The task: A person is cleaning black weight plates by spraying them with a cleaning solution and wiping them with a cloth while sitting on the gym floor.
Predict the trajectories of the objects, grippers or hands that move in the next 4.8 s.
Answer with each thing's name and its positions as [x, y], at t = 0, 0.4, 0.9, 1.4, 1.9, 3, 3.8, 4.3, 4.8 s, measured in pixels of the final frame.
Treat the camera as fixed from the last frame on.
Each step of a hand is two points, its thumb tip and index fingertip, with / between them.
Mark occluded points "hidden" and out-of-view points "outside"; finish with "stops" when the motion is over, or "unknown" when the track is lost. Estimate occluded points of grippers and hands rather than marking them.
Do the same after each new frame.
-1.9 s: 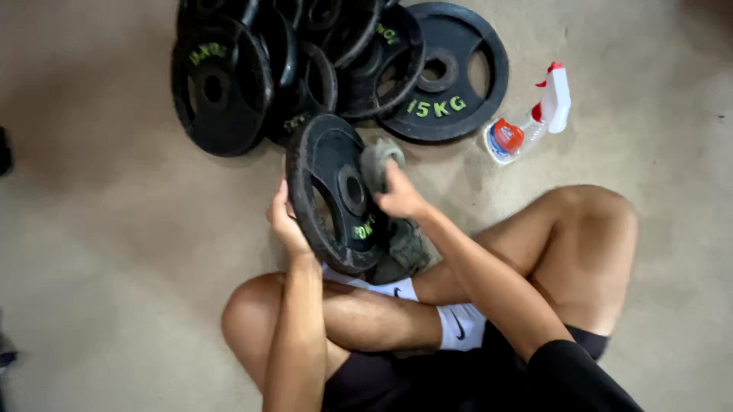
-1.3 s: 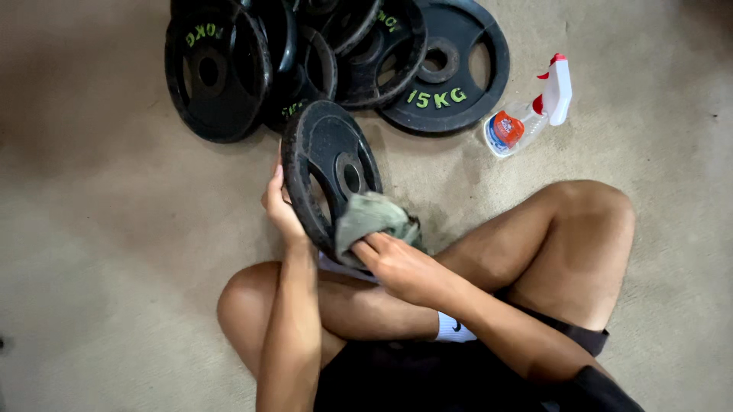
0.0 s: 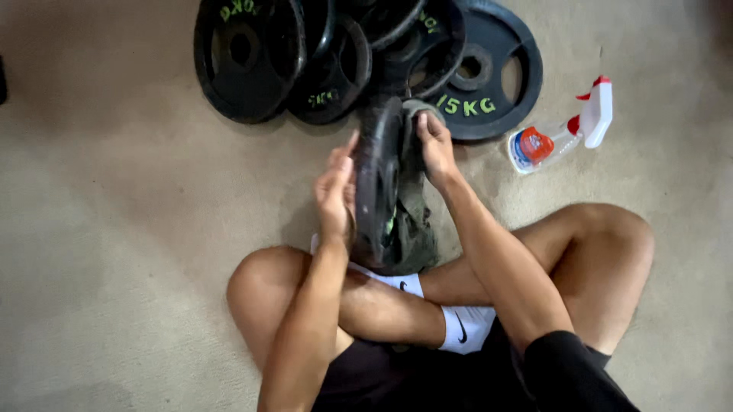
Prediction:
black 10 kg weight plate: [378, 181] [398, 192] [381, 179] [358, 195] [359, 188] [357, 185] [404, 198] [405, 196] outside
olive green cloth: [412, 189] [397, 102] [373, 234] [351, 177] [399, 177] [416, 225] stops
left hand: [347, 165]/[352, 141] [381, 178]/[380, 151] [352, 172]/[369, 145] [314, 164]/[335, 160] [310, 133]/[330, 121] [313, 144]/[322, 123] [403, 237]/[408, 179] [375, 224]/[345, 227] [689, 247]/[672, 228]
right hand: [424, 118]/[414, 116] [394, 148]/[395, 133] [362, 283]/[368, 279] [356, 215]/[357, 209] [386, 196]/[395, 201] [400, 243]/[403, 237] [427, 189]/[431, 153] [440, 195]/[459, 160] outside

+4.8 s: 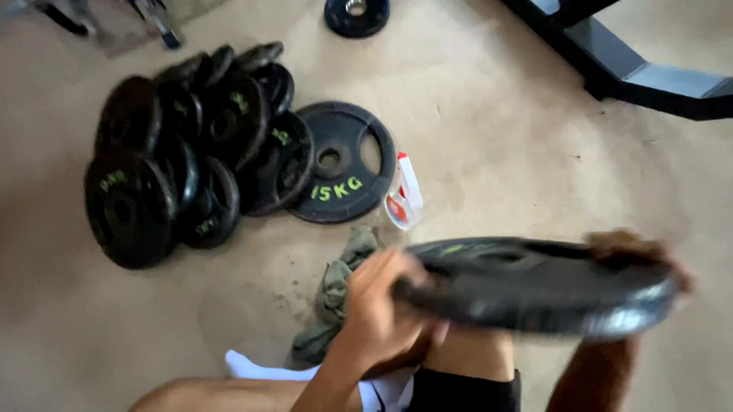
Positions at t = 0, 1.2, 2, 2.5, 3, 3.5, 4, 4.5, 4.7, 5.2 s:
black 10 kg weight plate: [533, 286] [511, 130] [487, 116] [505, 106] [511, 83] [502, 96] [411, 122] stops
left hand: [440, 306]/[418, 295] [492, 221]/[448, 194] [476, 225]/[432, 172] [472, 234]/[439, 180] [474, 232]/[441, 180] [471, 239]/[439, 185] [407, 233]/[411, 235] [227, 318]/[231, 318] [204, 312]/[209, 301] [219, 246]/[219, 234]
right hand: [675, 284]/[659, 269] [516, 140]/[553, 109] [474, 143]/[487, 118] [452, 178]/[460, 161] [456, 149]/[466, 136] [456, 157]/[468, 146] [423, 190]/[431, 160] [375, 215]/[361, 212] [318, 278]/[310, 266] [315, 267]/[315, 254]

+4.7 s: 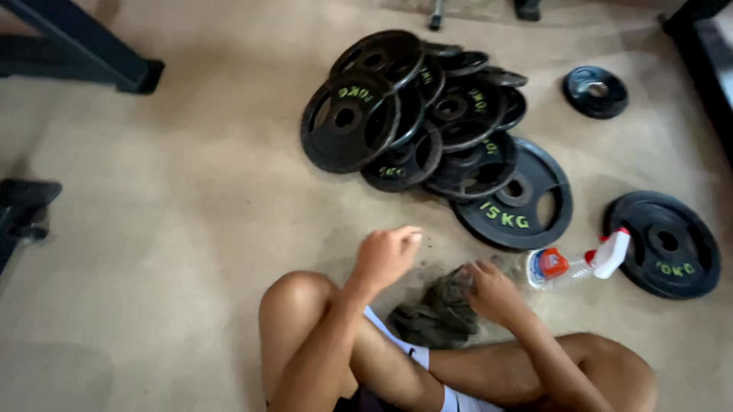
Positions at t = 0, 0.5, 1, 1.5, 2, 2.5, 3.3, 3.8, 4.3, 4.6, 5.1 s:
black 10 kg weight plate: [348, 120] [348, 120] [363, 123] [361, 127] [359, 137] [359, 146] [350, 174] [355, 237] [424, 282] [437, 247] [462, 251]
left hand: [409, 246]/[412, 240] [438, 207]/[441, 198] [426, 139]/[409, 126] [423, 138]/[404, 137] [415, 160]/[396, 159] [417, 173]/[390, 178] [414, 196]/[383, 209] [419, 288]/[390, 275] [463, 299]/[439, 285] [464, 258]/[440, 236] [479, 235]/[460, 220]
right hand: [469, 288]/[466, 274] [452, 275]/[458, 265] [453, 262]/[457, 260] [453, 261]/[457, 259] [453, 260]/[457, 259] [452, 261]/[456, 259] [452, 258]/[458, 258] [422, 271]/[439, 234] [451, 284]/[467, 284] [488, 254]/[501, 245] [574, 278]/[591, 278]

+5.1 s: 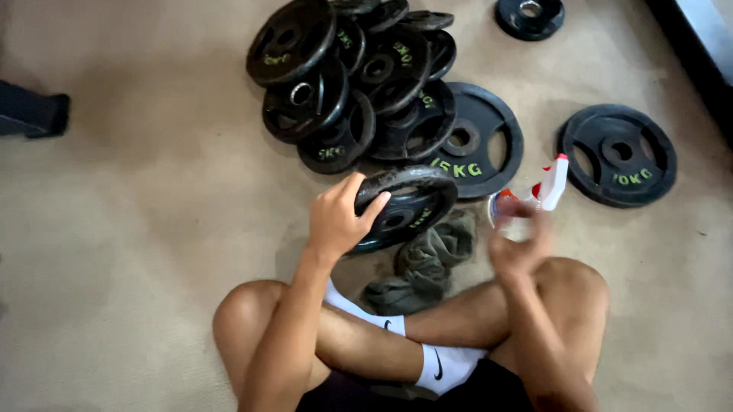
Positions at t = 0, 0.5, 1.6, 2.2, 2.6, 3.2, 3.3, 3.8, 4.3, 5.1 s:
black 10 kg weight plate: [399, 211] [413, 224] [391, 220] [381, 215] [380, 215] [378, 215] [379, 218] [402, 225] [413, 211] [413, 200]
clear spray bottle with white and red trigger: [527, 198] [520, 199] [468, 264] [450, 284] [425, 298] [438, 264] [436, 261] [479, 246] [469, 274] [466, 265]
left hand: [386, 196]/[365, 187] [385, 212]/[386, 196] [361, 196]/[376, 184] [349, 190]/[362, 179] [346, 195]/[356, 182] [357, 198]/[365, 186] [359, 199]/[367, 187] [382, 199]/[384, 189] [392, 189]/[391, 182] [419, 198]/[416, 170]
right hand: [492, 205]/[505, 199] [513, 195]/[552, 173] [439, 225]/[445, 229] [407, 251]/[409, 247] [375, 268]/[381, 261] [398, 225]/[397, 217] [397, 224]/[397, 219] [444, 206]/[451, 211] [425, 244]/[429, 245] [455, 263]/[451, 241]

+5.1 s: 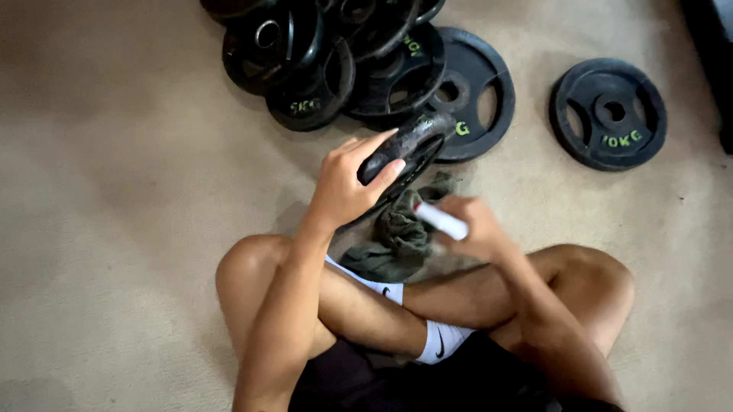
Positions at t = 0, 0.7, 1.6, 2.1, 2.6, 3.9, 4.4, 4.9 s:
black 10 kg weight plate: [395, 164] [390, 163] [368, 175] [354, 177] [372, 184] [363, 184] stops
olive green cloth: [399, 235] [399, 235] [399, 235] [399, 238] [572, 182] [410, 225] [423, 202] [417, 209]
clear spray bottle with white and red trigger: [449, 232] [456, 213] [519, 191] stops
left hand: [402, 161]/[398, 128] [394, 160]/[390, 125] [363, 168]/[337, 138] [357, 181]/[340, 141] [376, 190]/[362, 158] [363, 188]/[356, 166] [359, 185]/[355, 162] [359, 185]/[351, 166]
right hand: [438, 231]/[435, 207] [439, 217]/[439, 195] [492, 189]/[528, 167] [421, 224]/[430, 216] [714, 173]/[721, 146] [437, 276]/[431, 231] [405, 263]/[406, 254] [404, 289]/[394, 270]

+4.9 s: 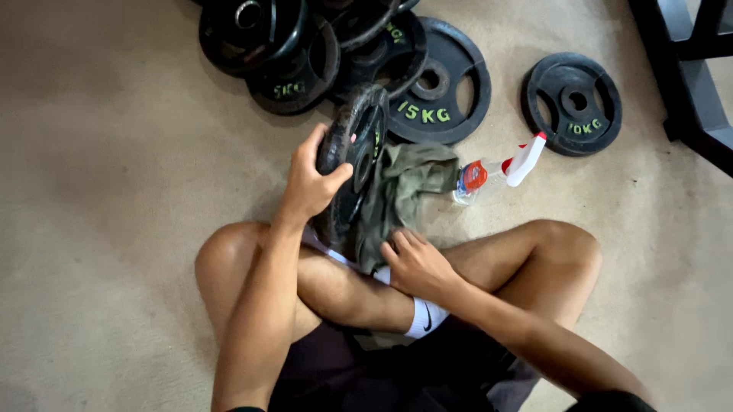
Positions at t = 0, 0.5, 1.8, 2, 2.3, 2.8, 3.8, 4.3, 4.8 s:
black 10 kg weight plate: [355, 164] [353, 163] [361, 174] [358, 155] [364, 156] [377, 155] [382, 160] [394, 171] [396, 165]
olive green cloth: [403, 195] [406, 231] [410, 89] [392, 137] [379, 194] [380, 210] [397, 190] [388, 217] [437, 142]
left hand: [353, 165]/[345, 147] [351, 167]/[346, 147] [339, 137]/[349, 154] [333, 134]/[336, 165] [329, 133]/[345, 144] [356, 127]/[365, 140] [394, 143]/[393, 123] [407, 165]/[404, 151] [409, 168]/[407, 152]
right hand: [393, 272]/[383, 253] [413, 244]/[415, 197] [370, 148]/[389, 101] [350, 184]/[371, 149] [348, 208]/[358, 196] [355, 228]/[363, 203] [366, 235]/[373, 202] [356, 249]/[357, 215] [412, 169]/[430, 128]

